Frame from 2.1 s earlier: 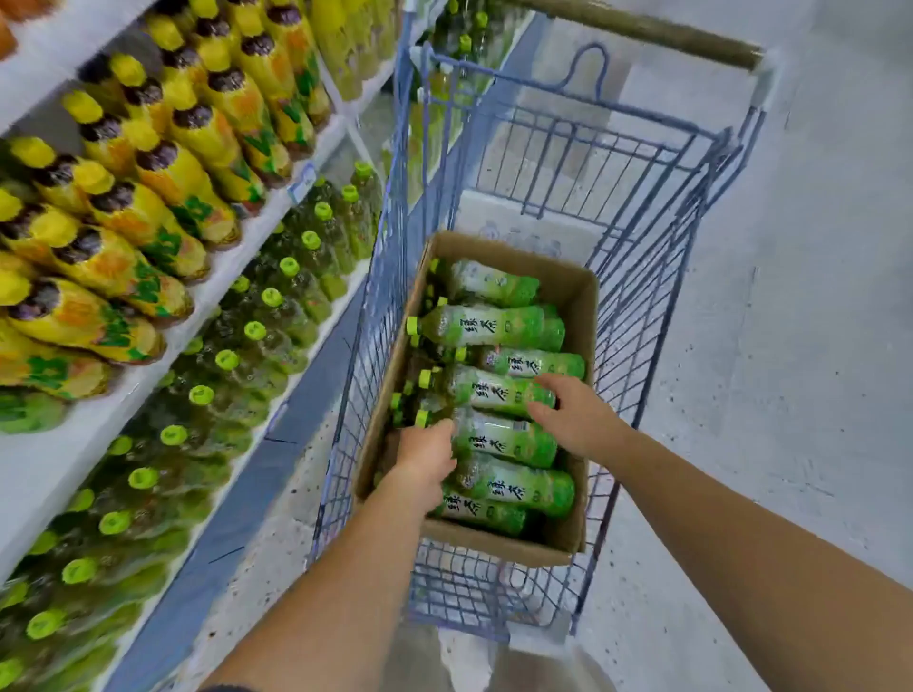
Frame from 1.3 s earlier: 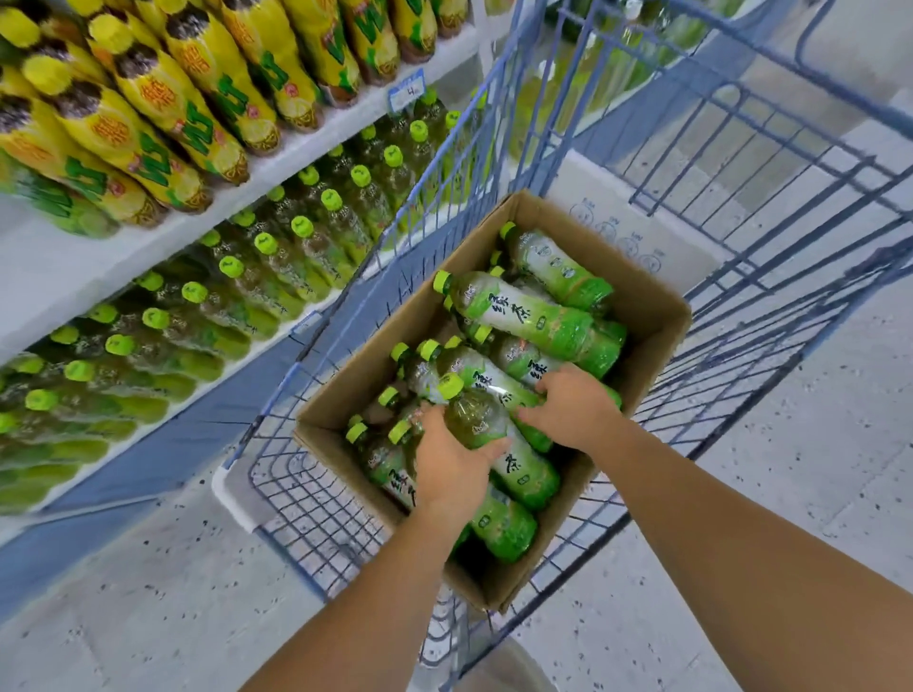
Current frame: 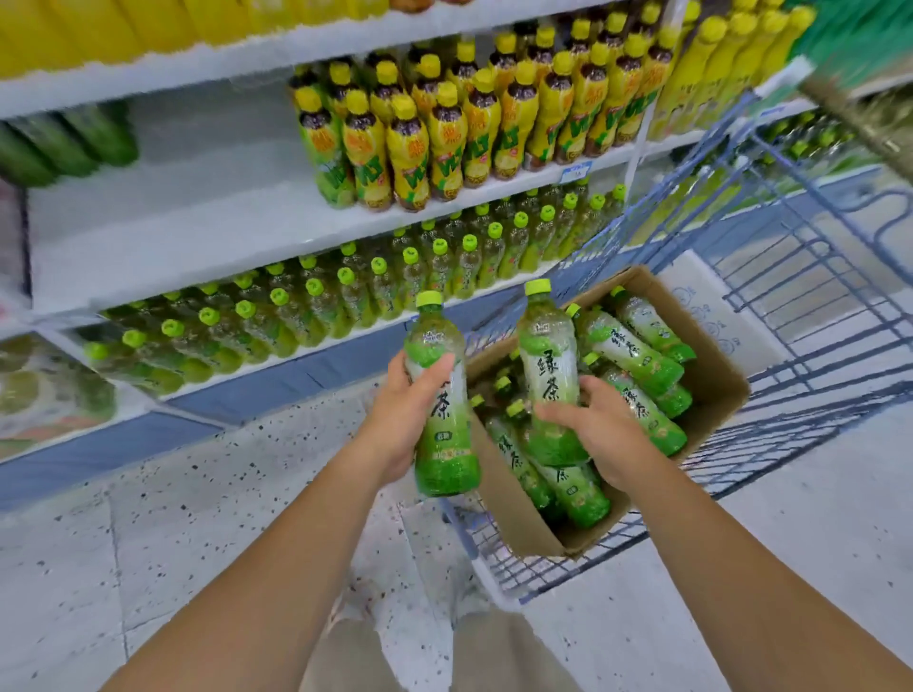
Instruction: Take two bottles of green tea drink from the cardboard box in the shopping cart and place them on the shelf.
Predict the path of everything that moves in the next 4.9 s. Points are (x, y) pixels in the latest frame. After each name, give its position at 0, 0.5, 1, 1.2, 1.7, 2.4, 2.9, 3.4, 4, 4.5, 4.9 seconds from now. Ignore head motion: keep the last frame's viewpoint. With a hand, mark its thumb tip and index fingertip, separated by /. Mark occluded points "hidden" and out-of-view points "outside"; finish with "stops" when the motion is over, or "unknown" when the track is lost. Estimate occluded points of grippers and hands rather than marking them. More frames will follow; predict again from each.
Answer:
green tea bottle: (439, 398) (64, 311) (65, 245) (92, 241) (104, 195) (121, 164) (127, 117) (122, 106) (122, 104) (122, 103) (140, 128)
green tea bottle: (551, 374) (303, 266) (212, 225) (210, 222) (187, 180) (185, 149) (182, 108) (176, 94) (166, 93) (164, 94) (179, 120)
left hand: (442, 356)/(429, 344) (144, 302)/(117, 250) (125, 253)/(91, 210) (135, 236)/(117, 220) (141, 200)/(105, 168) (159, 187)/(146, 179) (155, 144)/(142, 140) (148, 131)/(140, 138) (148, 131)/(138, 140) (150, 133)/(135, 134) (164, 159)/(150, 147)
right hand: (528, 404)/(546, 383) (283, 323)/(309, 285) (204, 264)/(217, 233) (199, 254)/(211, 227) (192, 220)/(192, 188) (202, 183)/(197, 164) (200, 144)/(201, 119) (198, 133)/(197, 111) (186, 126)/(185, 108) (183, 124)/(188, 107) (180, 138)/(197, 115)

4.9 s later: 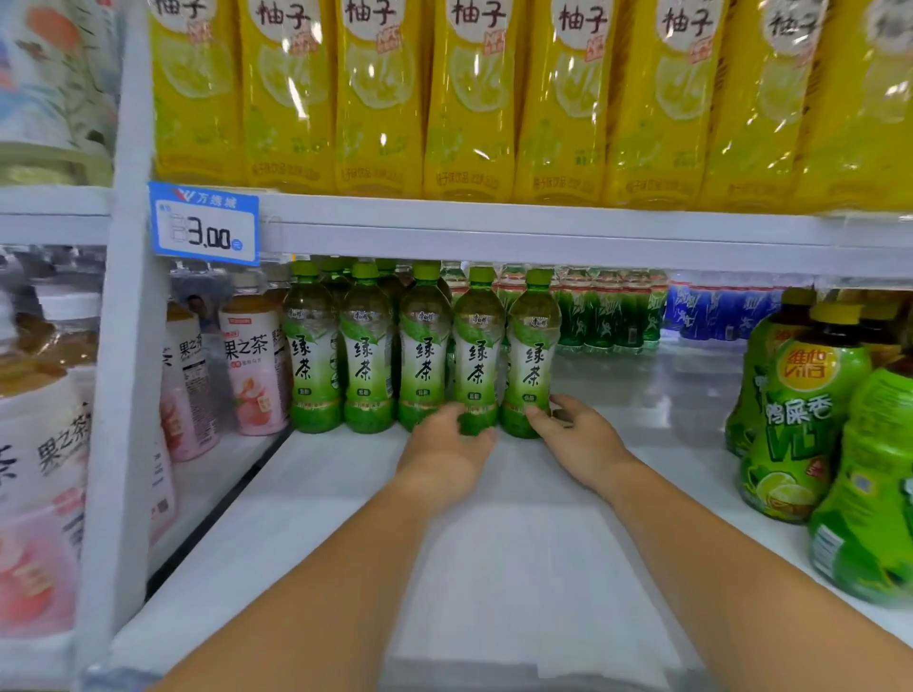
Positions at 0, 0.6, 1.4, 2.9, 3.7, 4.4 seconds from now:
right hand: (525, 405)/(542, 391) (631, 476)/(622, 460) unknown

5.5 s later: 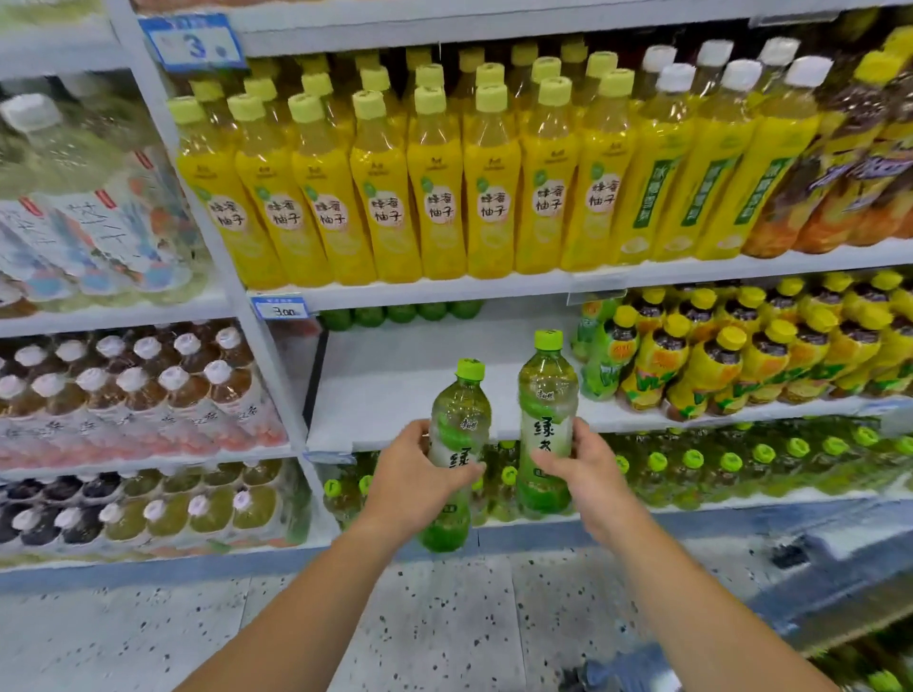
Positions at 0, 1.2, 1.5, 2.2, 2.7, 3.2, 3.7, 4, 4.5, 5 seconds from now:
green tea bottle: (456, 455) (483, 340) (489, 313) (502, 275) (499, 266) (500, 266) (500, 265) (500, 265) (511, 293) (511, 293)
green tea bottle: (546, 422) (525, 342) (532, 313) (536, 278) (533, 269) (534, 266) (533, 266) (533, 267) (523, 302) hidden
left hand: (485, 464)/(455, 432) (486, 376)/(473, 351) (492, 347)/(483, 335) (501, 304)/(488, 306) (501, 295)/(487, 300) (499, 295)/(488, 297) (500, 297)/(489, 300) (498, 299)/(489, 300) (498, 319)/(492, 315) (511, 401)/(507, 403)
right hand: (527, 452)/(536, 416) (513, 372)/(528, 348) (518, 343)/(529, 325) (527, 302)/(531, 293) (526, 296)/(528, 286) (528, 293)/(529, 284) (528, 295)/(531, 282) (527, 296)/(532, 284) (527, 328)/(530, 321) (566, 422)/(571, 408)

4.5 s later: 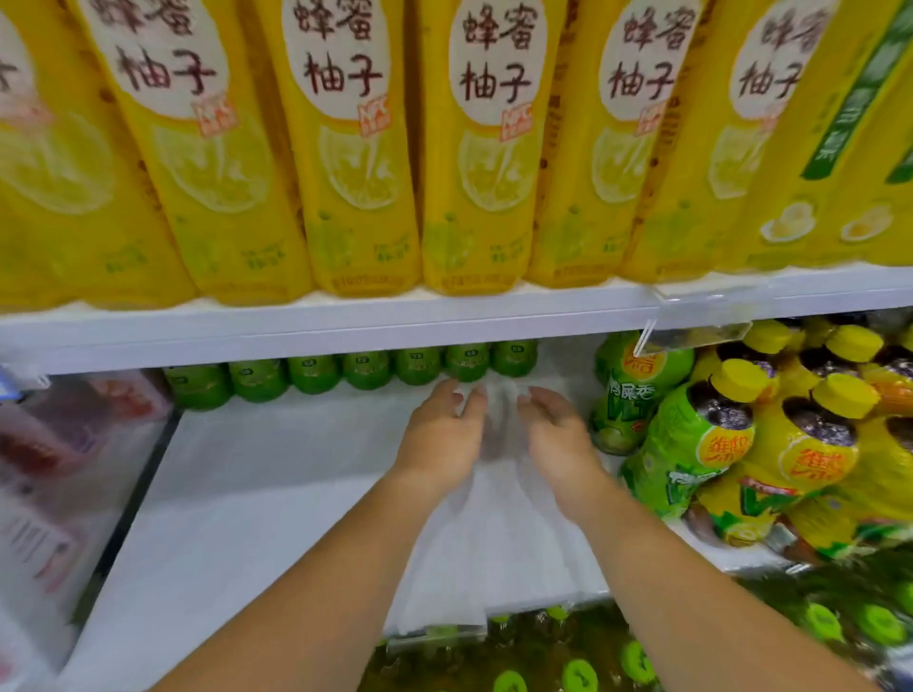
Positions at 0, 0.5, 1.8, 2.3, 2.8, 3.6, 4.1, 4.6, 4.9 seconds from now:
left hand: (477, 384)/(464, 378) (557, 636)/(529, 602) unknown
right hand: (524, 399)/(525, 388) outside/(694, 613) unknown

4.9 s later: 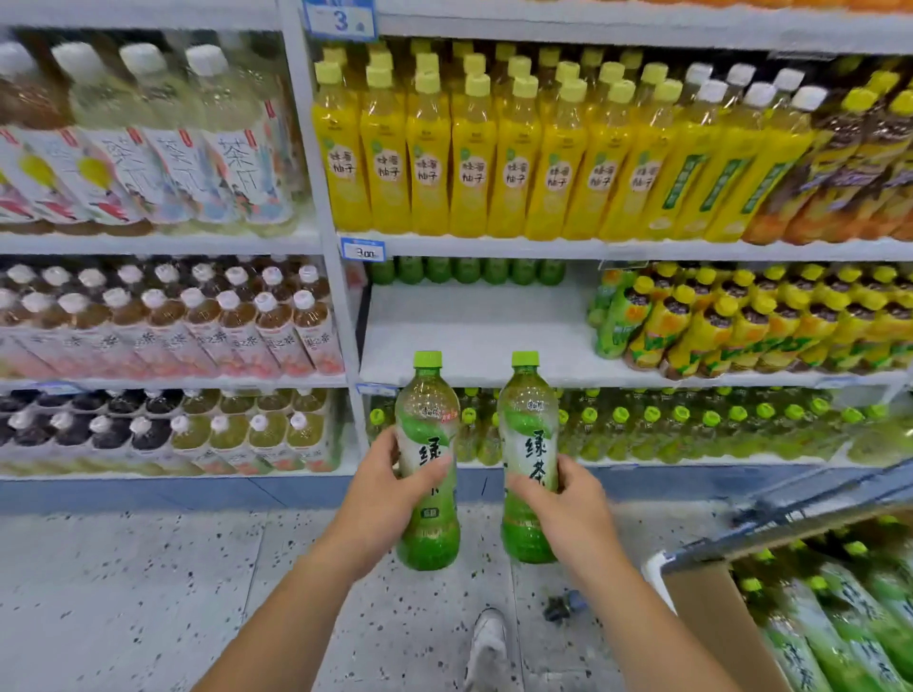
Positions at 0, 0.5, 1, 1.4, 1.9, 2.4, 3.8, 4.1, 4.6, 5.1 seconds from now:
green tea bottle: (428, 461) (409, 343) (405, 318) (397, 315) (380, 285) (379, 277) (378, 274) (385, 278) stops
green tea bottle: (529, 457) (472, 341) (449, 318) (443, 314) (421, 283) (409, 275) (409, 273) (414, 278) stops
left hand: (448, 451)/(434, 425) (422, 356)/(411, 327) (412, 317)/(404, 298) (412, 332)/(397, 312) (394, 301)/(383, 290) (391, 293)/(381, 282) (384, 288)/(376, 282) (381, 293)/(375, 283) (400, 319)/(394, 319) (461, 351)/(454, 351)
right hand: (507, 468)/(516, 454) (456, 360)/(468, 347) (433, 328)/(446, 315) (437, 333)/(439, 320) (416, 299)/(423, 289) (408, 290)/(412, 282) (412, 289)/(417, 273) (411, 289)/(417, 274) (436, 318)/(440, 309) (529, 352)/(529, 345)

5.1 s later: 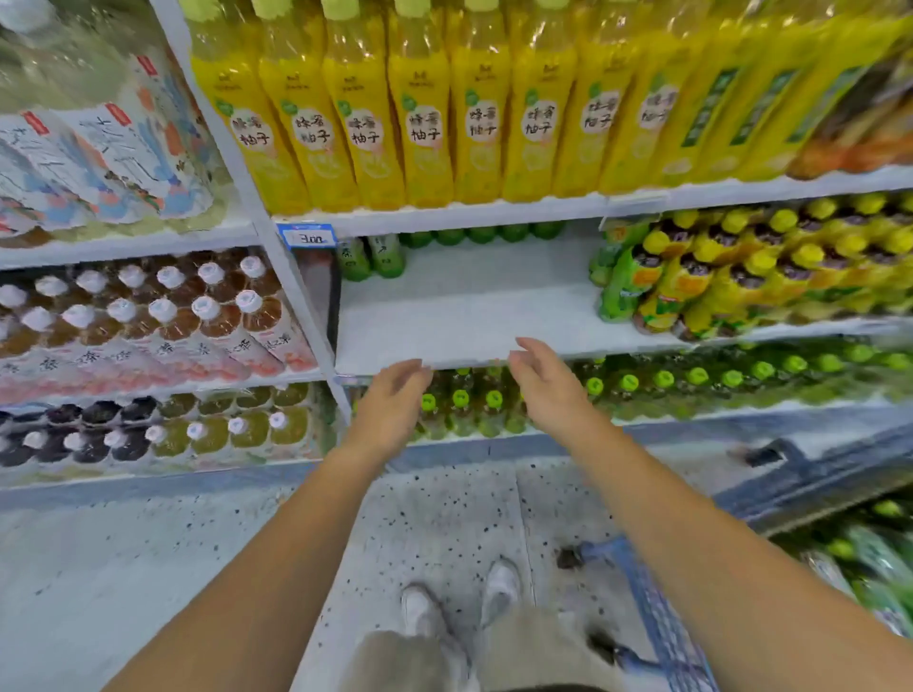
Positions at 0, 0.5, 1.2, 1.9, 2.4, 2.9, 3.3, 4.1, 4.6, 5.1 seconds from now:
green tea bottle: hidden (850, 613) (850, 613) (850, 613) (884, 619) (886, 610) outside (760, 579) (487, 504) (441, 378)
green tea bottle: hidden outside outside outside outside outside outside outside (594, 527) (516, 374)
left hand: (428, 366)/(424, 358) (664, 526)/(658, 500) outside outside outside/(852, 601) outside/(854, 591) outside (794, 623)/(743, 541) (508, 539)/(488, 493) (459, 399)/(443, 370)
right hand: (512, 355)/(515, 339) (820, 598)/(816, 560) outside outside outside outside outside (869, 631)/(852, 608) (568, 542)/(572, 522) (498, 384)/(506, 369)

